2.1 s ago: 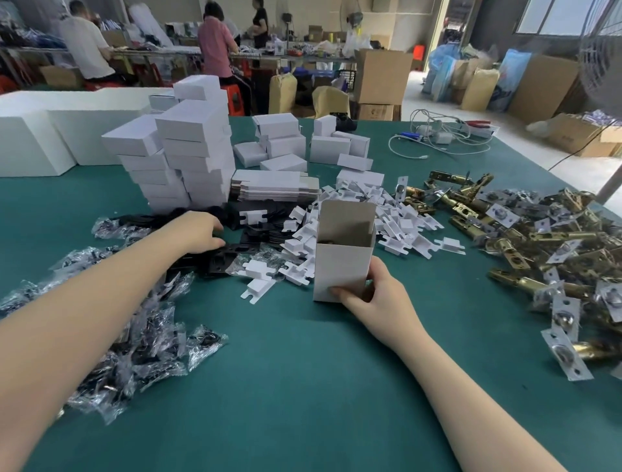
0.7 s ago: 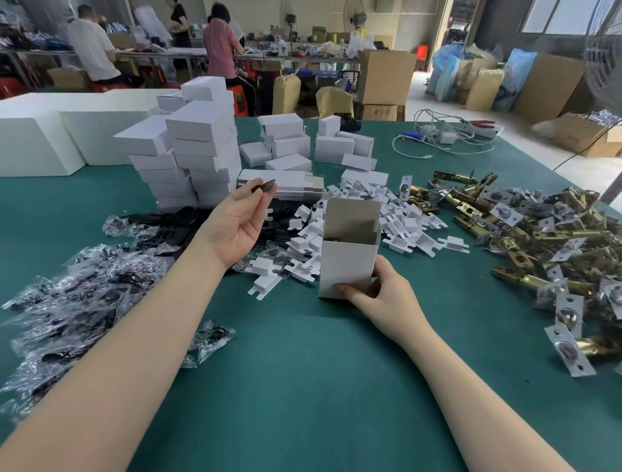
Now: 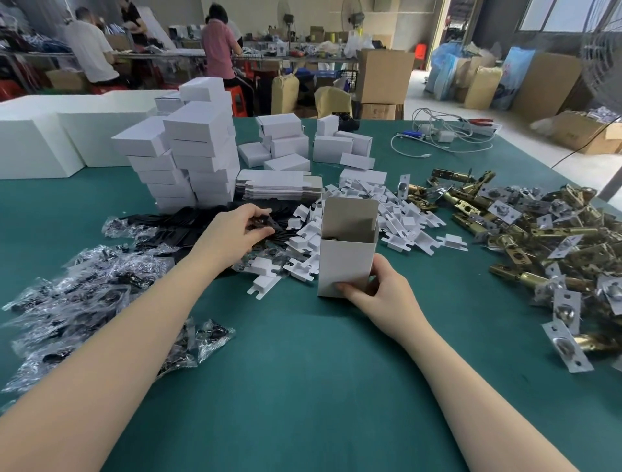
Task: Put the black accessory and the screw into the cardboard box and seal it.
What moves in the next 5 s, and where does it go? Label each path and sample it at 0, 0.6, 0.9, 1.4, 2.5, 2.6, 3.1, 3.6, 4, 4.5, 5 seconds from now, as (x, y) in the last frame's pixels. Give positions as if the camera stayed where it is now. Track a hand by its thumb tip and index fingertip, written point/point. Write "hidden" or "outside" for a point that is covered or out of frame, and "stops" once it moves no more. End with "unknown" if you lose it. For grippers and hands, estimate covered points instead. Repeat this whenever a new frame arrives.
black strike plate: (260, 224) (327, 174) (350, 208) hidden hidden hidden hidden hidden hidden hidden hidden
small clear bag of screws: hidden hidden hidden hidden hidden hidden (233, 239) (270, 244) (278, 242) (349, 226) hidden
left hand: (271, 228)/(268, 218) (323, 176)/(327, 163) (349, 203)/(362, 189) (353, 222)/(362, 226) (182, 276)/(170, 277) (186, 273)/(168, 284) (222, 225)/(235, 216) (259, 248)/(277, 236) (272, 242)/(285, 234) (354, 221)/(363, 214) (336, 230)/(341, 224)
right hand: (338, 285)/(350, 259) (348, 269)/(355, 254) (355, 264)/(357, 249) (353, 263)/(355, 248) (345, 276)/(354, 254) stops

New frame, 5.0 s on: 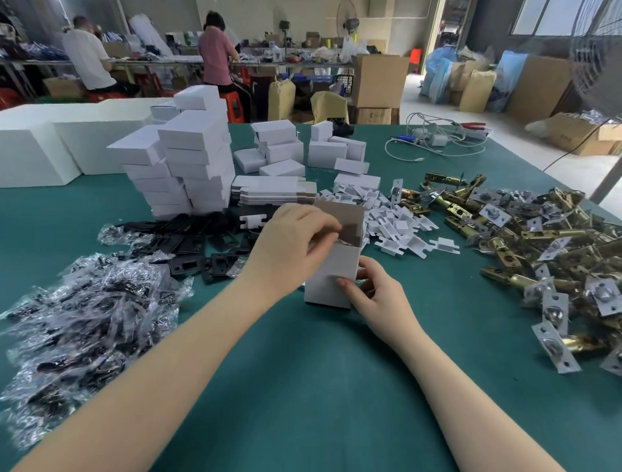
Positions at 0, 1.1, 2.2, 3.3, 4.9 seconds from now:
small white cardboard box: (334, 265) (336, 265) (339, 278) (338, 282) (37, 26)
left hand: (329, 235)/(333, 230) (318, 258)/(314, 227) (319, 256)/(327, 239) (330, 258)/(331, 243) (84, 65)/(72, 65)
right hand: (337, 278)/(342, 260) (348, 277)/(363, 229) (364, 260)/(353, 241) (354, 257)/(358, 247) (346, 281)/(349, 258)

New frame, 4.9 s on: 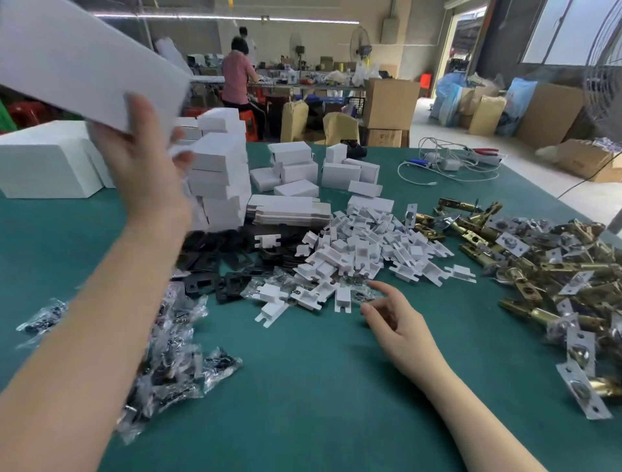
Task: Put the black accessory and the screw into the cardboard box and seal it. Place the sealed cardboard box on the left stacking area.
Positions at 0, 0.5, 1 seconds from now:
small white cardboard box: (86, 60) (152, 149) (171, 149)
left hand: (125, 96)/(112, 94) (130, 137)/(123, 141) (142, 134)/(150, 145)
right hand: (360, 307)/(364, 283) (352, 318)/(351, 298) (353, 319)/(351, 301)

